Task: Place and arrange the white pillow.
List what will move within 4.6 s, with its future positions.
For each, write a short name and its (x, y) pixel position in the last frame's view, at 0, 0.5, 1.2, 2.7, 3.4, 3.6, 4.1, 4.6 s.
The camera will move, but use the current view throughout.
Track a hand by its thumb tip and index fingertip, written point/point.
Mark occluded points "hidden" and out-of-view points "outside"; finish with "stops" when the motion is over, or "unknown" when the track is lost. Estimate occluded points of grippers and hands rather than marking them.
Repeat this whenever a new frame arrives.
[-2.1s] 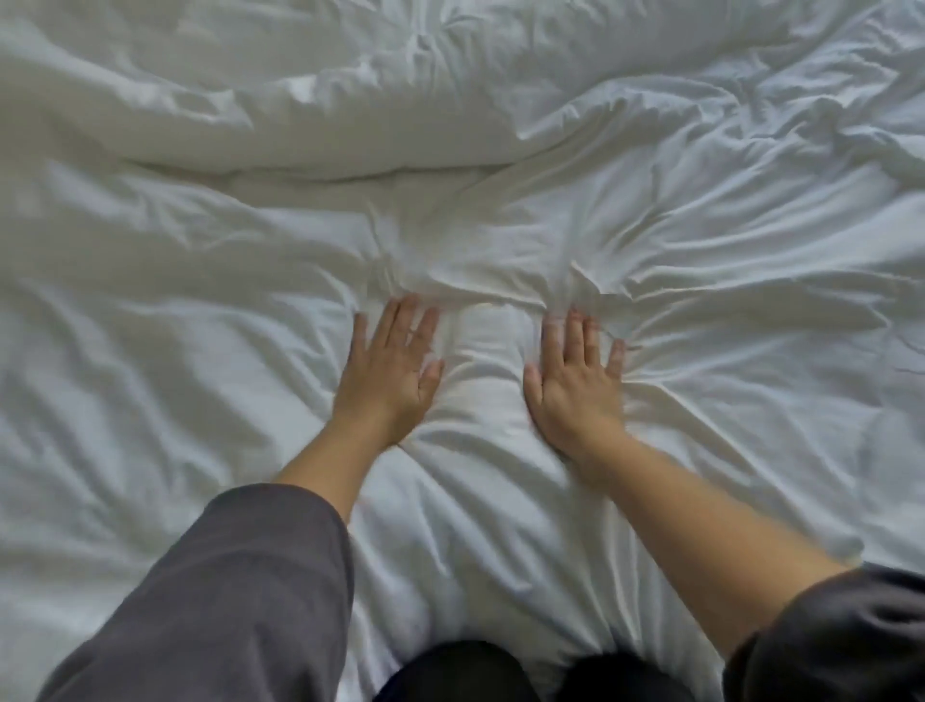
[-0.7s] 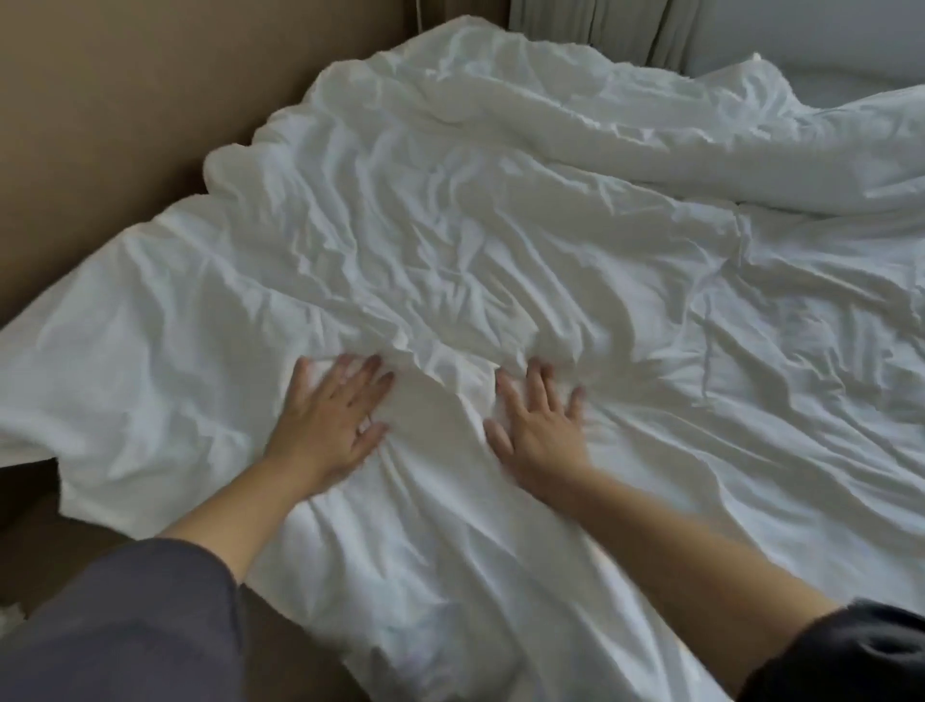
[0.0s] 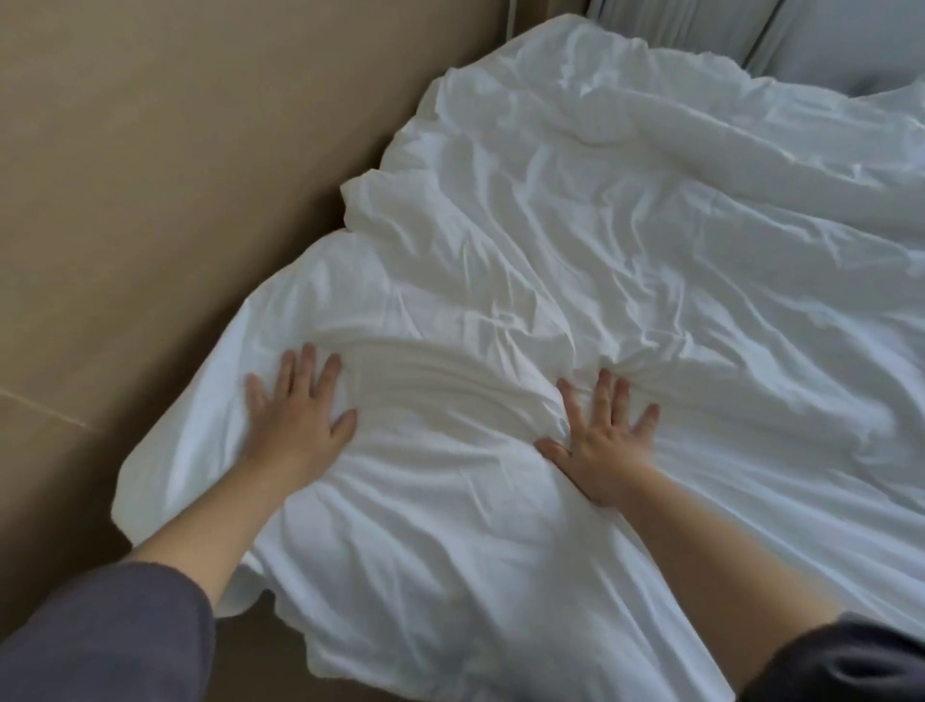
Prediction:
white duvet: (607, 340) (641, 412) (784, 515) (773, 299) outside outside outside outside
left hand: (352, 405)/(330, 352) (357, 648)/(393, 530) (269, 589)/(309, 518) (560, 326)/(561, 274) (896, 369)/(897, 364) (918, 226)/(909, 219) (804, 282)/(797, 251) (860, 310)/(827, 265)
right hand: (539, 434)/(567, 376) (550, 533)/(562, 451) outside/(627, 661) (808, 415)/(825, 350) outside outside outside outside

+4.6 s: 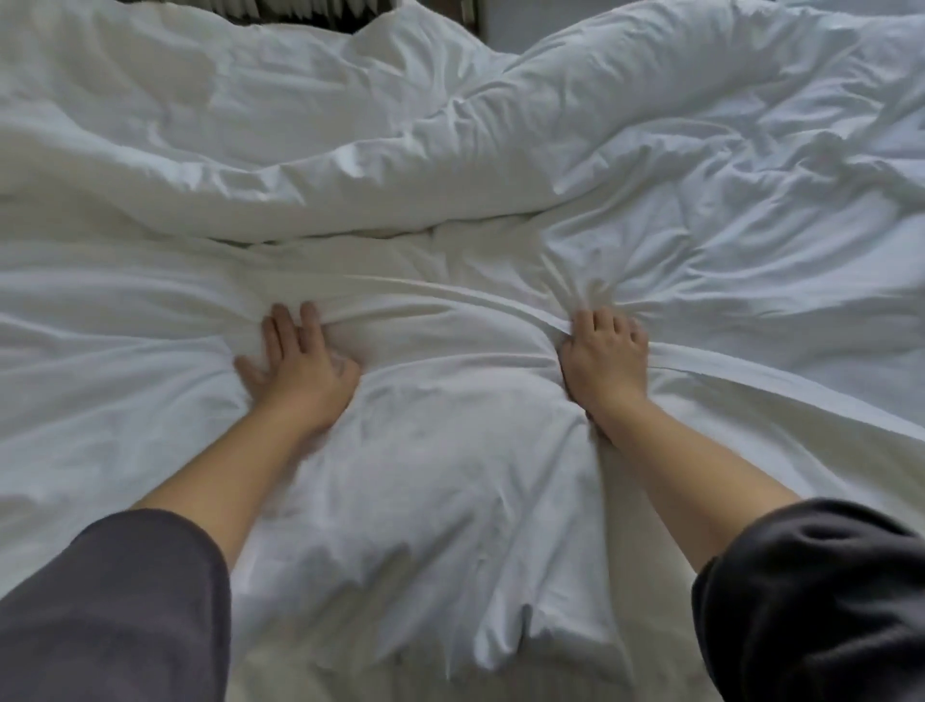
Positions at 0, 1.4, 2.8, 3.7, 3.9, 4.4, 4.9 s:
white duvet: (462, 297) (909, 324) outside outside outside outside outside
left hand: (342, 352)/(301, 303) (924, 401)/(904, 379) (824, 665)/(874, 557) outside outside outside/(894, 463) outside/(911, 316)
right hand: (574, 336)/(582, 333) outside outside outside outside outside outside

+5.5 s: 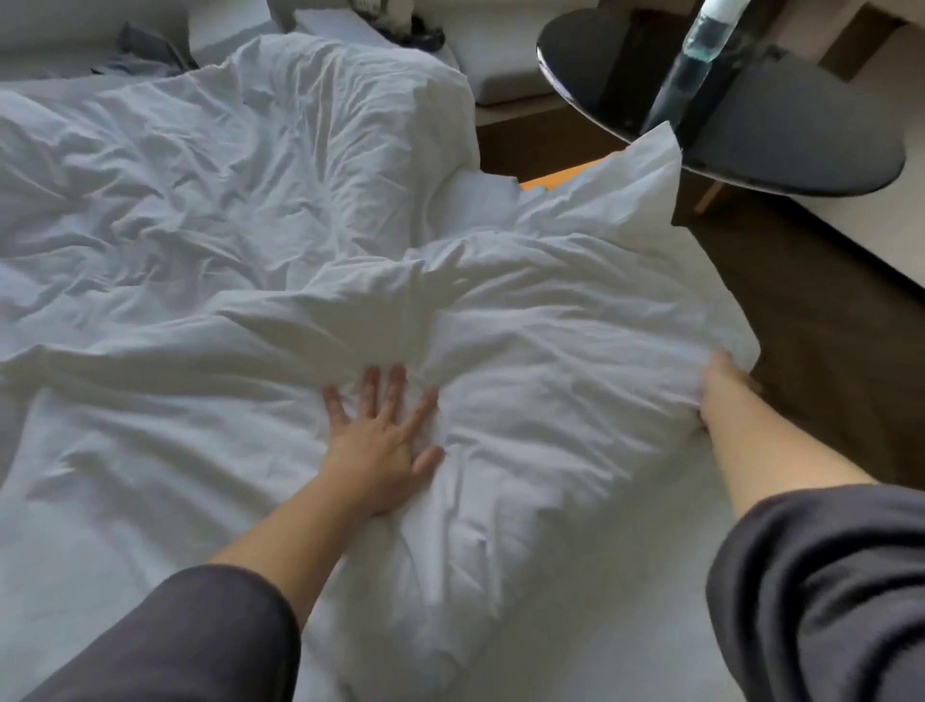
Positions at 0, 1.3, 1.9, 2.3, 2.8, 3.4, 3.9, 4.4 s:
white duvet: (303, 333) (326, 343) (121, 419) outside outside outside outside outside
left hand: (445, 440)/(433, 381) (417, 452)/(408, 388) outside outside outside outside outside unknown
right hand: (720, 347)/(730, 375) (675, 356)/(711, 335) (147, 504)/(158, 433) outside outside outside outside outside

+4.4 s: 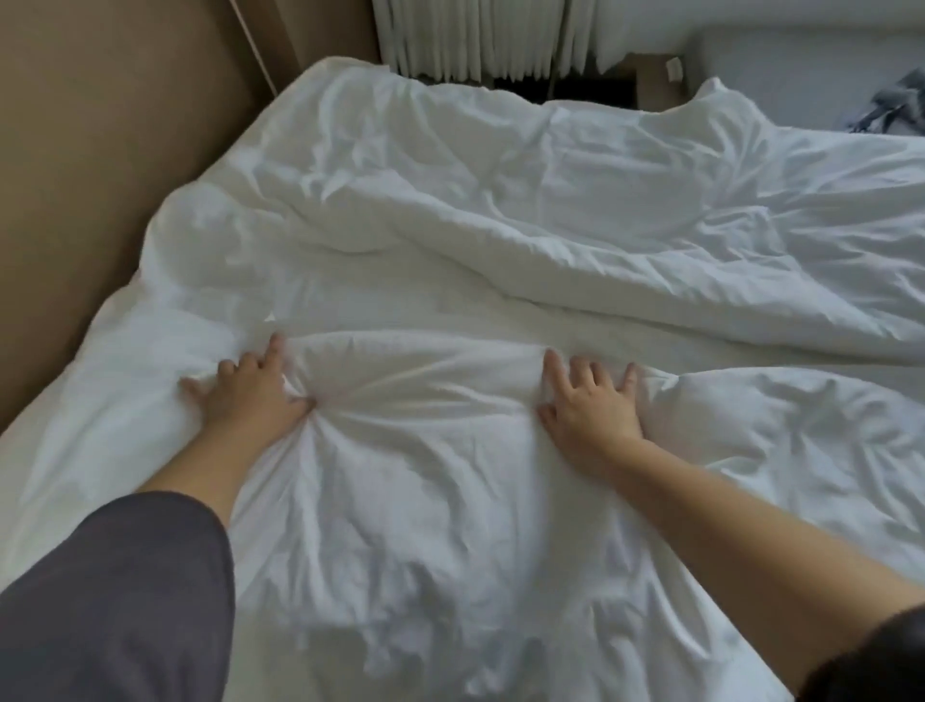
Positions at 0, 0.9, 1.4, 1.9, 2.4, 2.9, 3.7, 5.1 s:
white duvet: (491, 369) (412, 327) (450, 391) (592, 479) (669, 448) outside (467, 609) (447, 441)
left hand: (313, 391)/(274, 341) (306, 332)/(274, 294) (316, 503)/(319, 463) (416, 634)/(441, 570) (393, 594)/(420, 572) outside outside/(75, 686) (214, 420)/(221, 415)
right hand: (543, 404)/(555, 359) (433, 355)/(448, 314) (464, 498)/(463, 444) outside/(760, 679) outside/(827, 701) outside outside (472, 441)/(496, 458)

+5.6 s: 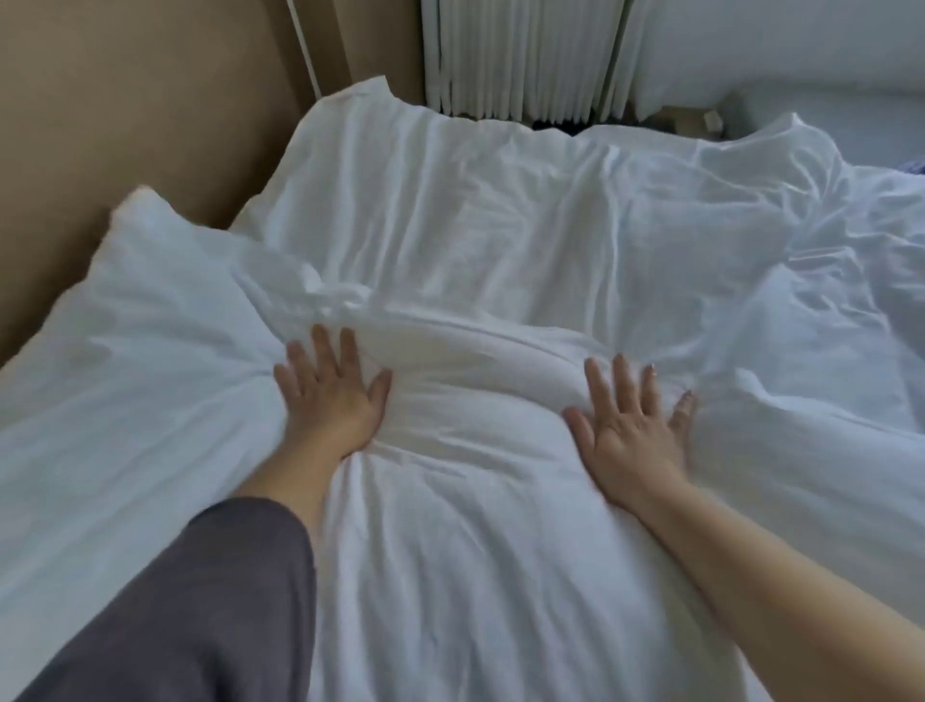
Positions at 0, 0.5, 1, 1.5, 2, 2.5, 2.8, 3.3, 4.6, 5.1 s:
white duvet: (520, 384) (569, 449) (690, 695) outside (445, 646) (387, 581) (387, 647) outside outside outside
left hand: (385, 369)/(344, 333) (402, 493)/(377, 436) outside outside outside outside outside outside outside outside
right hand: (570, 407)/(590, 358) (645, 575)/(625, 488) outside outside outside outside outside outside outside outside

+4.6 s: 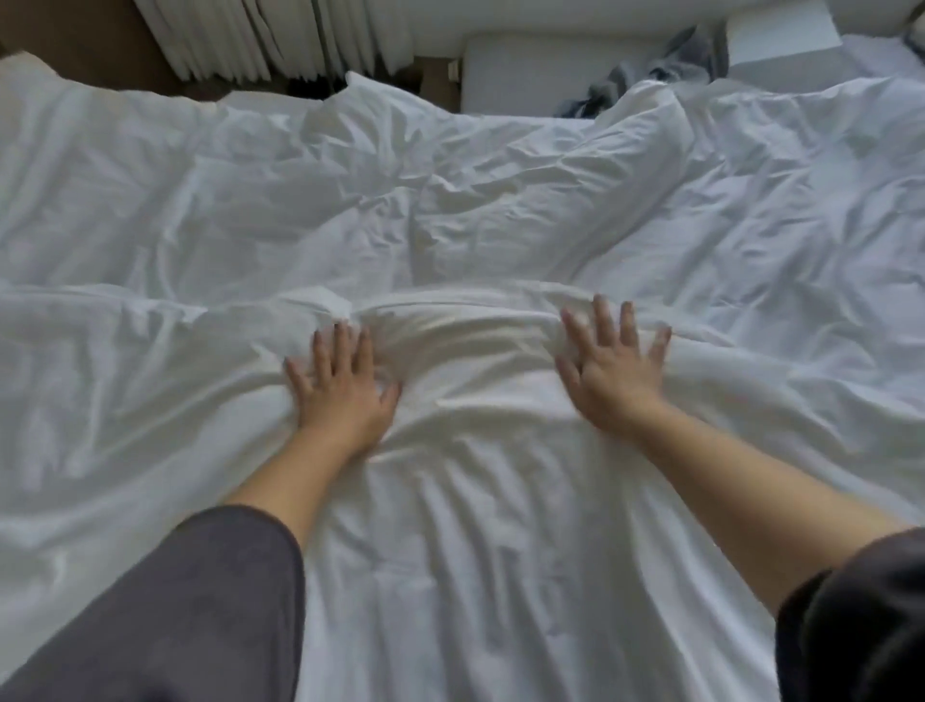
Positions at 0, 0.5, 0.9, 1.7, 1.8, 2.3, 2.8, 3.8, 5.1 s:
white duvet: (462, 355) (415, 452) (425, 511) (406, 605) (403, 594) (394, 588) (538, 618) (812, 500) outside
left hand: (399, 373)/(363, 321) (286, 629)/(281, 546) outside outside outside outside outside outside outside
right hand: (567, 353)/(577, 306) (526, 651)/(521, 573) outside outside outside outside outside outside outside

